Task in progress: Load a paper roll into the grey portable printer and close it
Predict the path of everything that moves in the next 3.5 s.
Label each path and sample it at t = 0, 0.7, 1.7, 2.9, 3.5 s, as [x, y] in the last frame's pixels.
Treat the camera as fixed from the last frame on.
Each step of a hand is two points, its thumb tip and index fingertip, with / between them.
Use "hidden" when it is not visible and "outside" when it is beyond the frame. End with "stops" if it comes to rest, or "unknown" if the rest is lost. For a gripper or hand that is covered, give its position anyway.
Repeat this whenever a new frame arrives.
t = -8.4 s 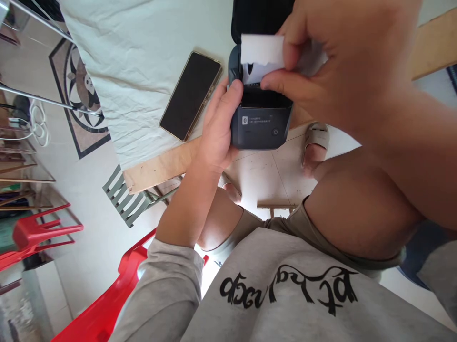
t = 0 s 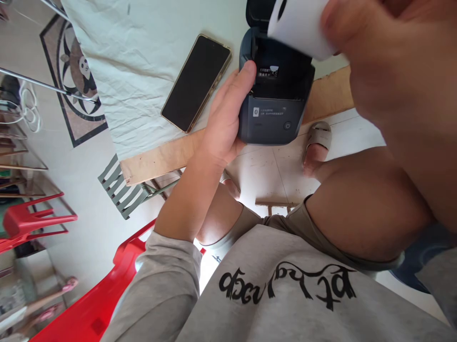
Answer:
white paper roll with narrow core: hidden [277, 78] [278, 112] [276, 113] [283, 85]
left hand: [253, 53]/[266, 86] [253, 54]/[263, 91] [275, 101]/[267, 63] [240, 68]/[269, 67] [263, 62]/[273, 75]

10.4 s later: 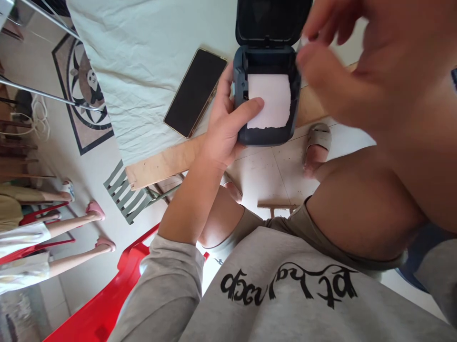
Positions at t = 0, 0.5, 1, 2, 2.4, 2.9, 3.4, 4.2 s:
grey portable printer: [266, 97] [267, 95] [267, 93] [264, 94] [249, 85] [248, 85] [264, 93] [270, 96]
white paper roll with wide black core: [268, 95] [269, 97] [272, 113] [268, 122] [255, 109] [255, 111] [269, 116] [273, 91]
white paper roll with narrow core: [303, 44] [303, 44] [303, 44] [300, 81] [299, 90] [316, 23] [331, 22] [331, 22]
left hand: [265, 89]/[251, 56] [268, 105]/[248, 47] [270, 101]/[244, 42] [258, 85]/[255, 70] [237, 79]/[246, 72] [237, 84]/[245, 65] [233, 76]/[264, 72] [251, 75]/[266, 77]
right hand: [311, 59]/[298, 42] outside unknown

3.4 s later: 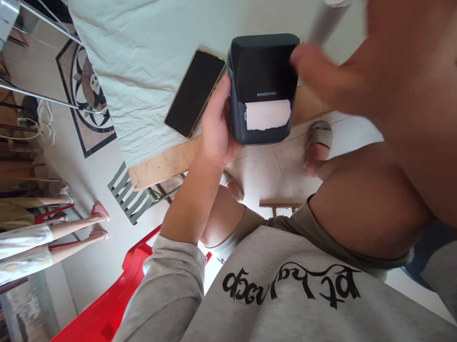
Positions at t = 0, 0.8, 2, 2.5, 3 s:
white paper roll with wide black core: [267, 114] [271, 89] hidden hidden hidden
left hand: [230, 74]/[262, 70] [248, 72]/[263, 74] [236, 74]/[263, 74] [238, 72]/[264, 59] [240, 70]/[251, 53]
right hand: [315, 50]/outside [354, 10]/[313, 20] unknown

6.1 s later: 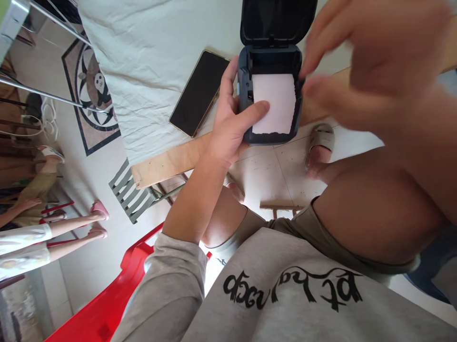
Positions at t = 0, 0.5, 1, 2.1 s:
white paper roll with narrow core: [273, 99] [278, 113] [277, 121] [278, 90]
left hand: [274, 91]/[243, 41] [279, 92]/[246, 40] [266, 78]/[267, 69] [253, 71]/[276, 73]
right hand: [320, 93]/[299, 66] outside [288, 97]/[283, 37] [343, 21]/outside

